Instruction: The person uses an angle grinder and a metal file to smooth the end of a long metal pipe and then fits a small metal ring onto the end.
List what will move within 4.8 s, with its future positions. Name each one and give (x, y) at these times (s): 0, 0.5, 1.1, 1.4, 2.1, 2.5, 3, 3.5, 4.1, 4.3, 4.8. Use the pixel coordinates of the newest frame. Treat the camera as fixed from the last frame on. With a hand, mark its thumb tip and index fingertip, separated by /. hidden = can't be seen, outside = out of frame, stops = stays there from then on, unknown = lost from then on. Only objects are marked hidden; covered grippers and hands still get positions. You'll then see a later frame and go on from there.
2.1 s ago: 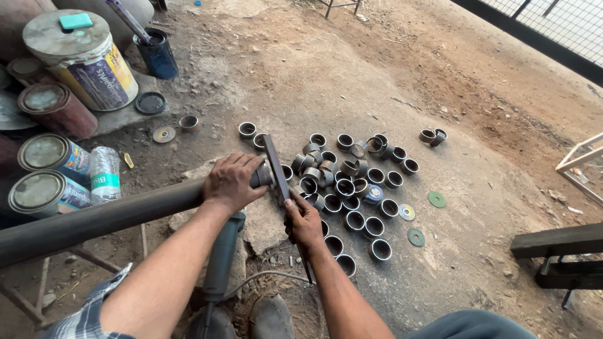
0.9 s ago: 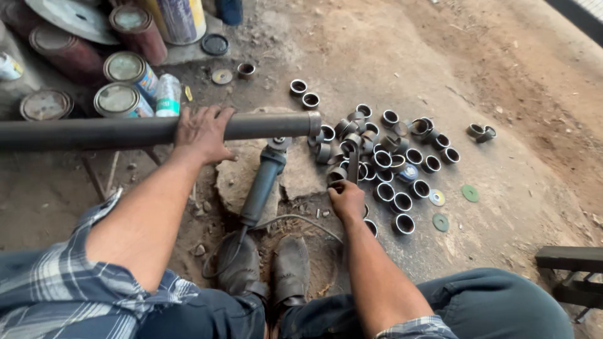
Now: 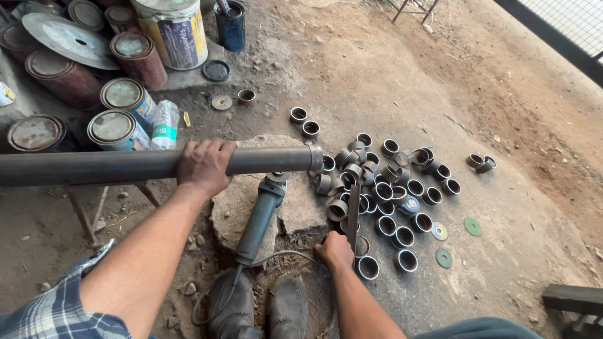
flat metal file: (351, 231) (345, 250) stops
left hand: (225, 176)/(231, 145) (222, 159)/(229, 145) (218, 158)/(224, 148) (220, 159)/(223, 150) (218, 159)/(222, 150) (219, 156)/(223, 151) (220, 158)/(225, 152) (219, 166)/(222, 154) (223, 161)/(232, 151) (223, 170)/(227, 152) (231, 162)/(239, 154)
right hand: (316, 246)/(325, 243) (332, 172)/(334, 166) (308, 144)/(303, 143) (304, 143)/(300, 142) (306, 145)/(303, 142) (305, 142)/(306, 147) (306, 143)/(306, 144) (308, 144)/(307, 145) (309, 145)/(308, 146) (307, 145)/(306, 144) (311, 147)/(310, 147)

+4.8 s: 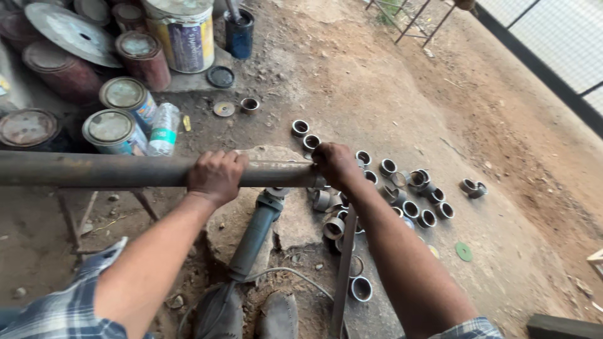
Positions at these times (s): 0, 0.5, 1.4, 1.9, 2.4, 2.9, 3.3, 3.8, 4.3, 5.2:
long metal pipe: (160, 171) (157, 169) (160, 167) (163, 168) (158, 165) (152, 169) (170, 164) (155, 165) (192, 167) (149, 174)
small metal ring: (318, 177) (311, 171) (321, 173) (315, 171) (317, 170) (316, 172) (317, 196) (315, 232) (315, 211) (313, 173)
left hand: (233, 168)/(242, 160) (226, 187)/(237, 157) (237, 166)/(249, 156) (230, 185)/(242, 161) (231, 183)/(242, 162) (231, 172)/(246, 160) (238, 187)/(253, 156) (211, 185)/(231, 145) (207, 181)/(220, 152) (215, 170)/(220, 159)
right hand: (315, 157)/(315, 157) (310, 156)/(307, 156) (316, 154)/(315, 155) (316, 157)/(314, 156) (316, 158)/(313, 156) (312, 153)/(312, 152) (314, 198)/(312, 196) (311, 238)/(312, 232) (309, 217)/(323, 180) (312, 183)/(313, 155)

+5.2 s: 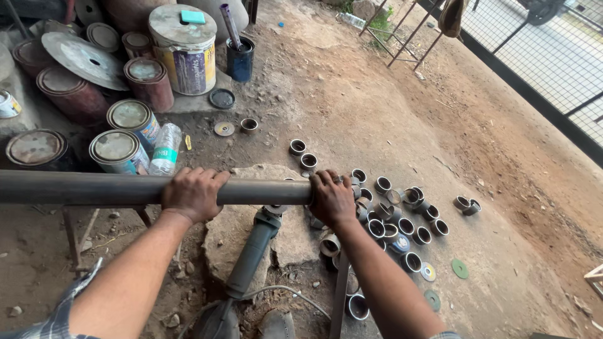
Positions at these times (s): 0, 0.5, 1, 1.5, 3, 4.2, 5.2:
long metal pipe: (156, 189) (163, 187) (172, 189) (173, 194) (190, 192) (187, 201) (187, 201)
small metal ring: (313, 192) (323, 191) (394, 228) outside outside outside outside
left hand: (218, 187)/(224, 177) (215, 194)/(224, 173) (221, 195)/(227, 171) (222, 196)/(232, 171) (219, 196)/(231, 173) (399, 252)/(435, 196) (381, 235)/(374, 220)
right hand: (311, 202)/(313, 175) (313, 205)/(317, 181) (382, 239)/(387, 220) (398, 262)/(399, 207) (423, 241)/(423, 203) (428, 243)/(407, 226) (379, 260)/(405, 203)

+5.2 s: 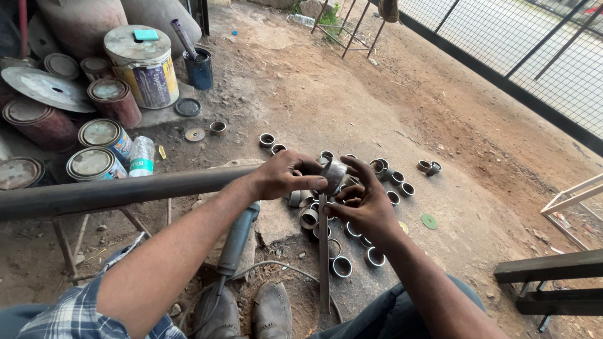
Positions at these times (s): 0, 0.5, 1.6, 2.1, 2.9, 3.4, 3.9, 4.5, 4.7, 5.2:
long metal pipe: (143, 189) (143, 189) (143, 189) (143, 189) (143, 189) (143, 189) (141, 191) (116, 195) (131, 193) (150, 186)
small metal ring: (334, 177) (342, 174) (334, 180) (333, 180) (281, 214) (305, 261) stops
left hand: (323, 186)/(323, 181) (325, 203)/(334, 151) (329, 191)/(325, 181) (324, 200)/(330, 163) (283, 231)/(285, 194) (251, 152)/(238, 134) (211, 172)/(200, 156) (200, 184)/(190, 165) (198, 182)/(188, 164) (196, 157)/(183, 162)
right hand: (327, 210)/(342, 159) (345, 187)/(342, 170) (328, 202)/(335, 168) (349, 177)/(335, 197) (343, 187)/(334, 180) (342, 188)/(334, 183) (331, 193)/(324, 181) (301, 197)/(294, 179) (272, 210)/(264, 187) (313, 237)/(299, 213)

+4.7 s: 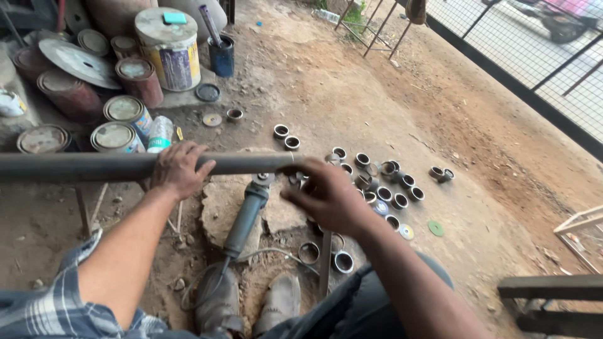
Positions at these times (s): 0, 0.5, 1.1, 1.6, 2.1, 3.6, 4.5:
long metal pipe: (153, 167) (168, 166) (169, 162) (179, 163) (186, 163) (161, 167) (161, 167)
angle grinder: (248, 215) (248, 215) (248, 215) (248, 215) (248, 215) (249, 207) (267, 214)
left hand: (213, 164)/(205, 147) (214, 141)/(200, 144) (218, 138)/(206, 141) (218, 139)/(205, 144) (216, 140)/(204, 142) (257, 224)/(261, 195) (267, 236)/(254, 219)
right hand: (282, 193)/(277, 172) (319, 223)/(308, 201) (307, 216)/(296, 197) (320, 218)/(311, 196) (320, 221)/(310, 198) (327, 224)/(318, 200) (334, 241)/(331, 230)

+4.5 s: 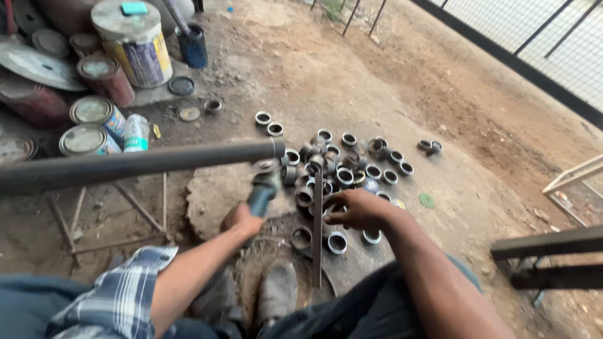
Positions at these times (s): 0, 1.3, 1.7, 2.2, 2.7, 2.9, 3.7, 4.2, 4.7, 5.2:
long metal pipe: (143, 163) (143, 163) (143, 163) (143, 163) (143, 163) (52, 174) (104, 163) (123, 173) (131, 173) (131, 172)
angle grinder: (259, 201) (362, 145) (359, 138) (360, 146) (386, 145) (409, 131) (394, 150) (298, 183) (292, 181) (293, 181)
left hand: (261, 222)/(246, 206) (363, 213)/(346, 178) (357, 211)/(342, 183) (358, 212)/(341, 187) (291, 179)/(278, 153) (200, 161)/(187, 145) (157, 176)/(164, 142) (150, 154)/(153, 146) (151, 160)/(158, 152) (152, 160)/(157, 152)
right hand: (325, 221)/(322, 210) (388, 145)/(357, 145) (383, 141)/(352, 146) (358, 146)/(347, 156) (376, 128)/(371, 131) (401, 112)/(396, 111) (384, 153)/(391, 145) (297, 189)/(302, 186) (293, 184)/(301, 183) (294, 184)/(301, 182)

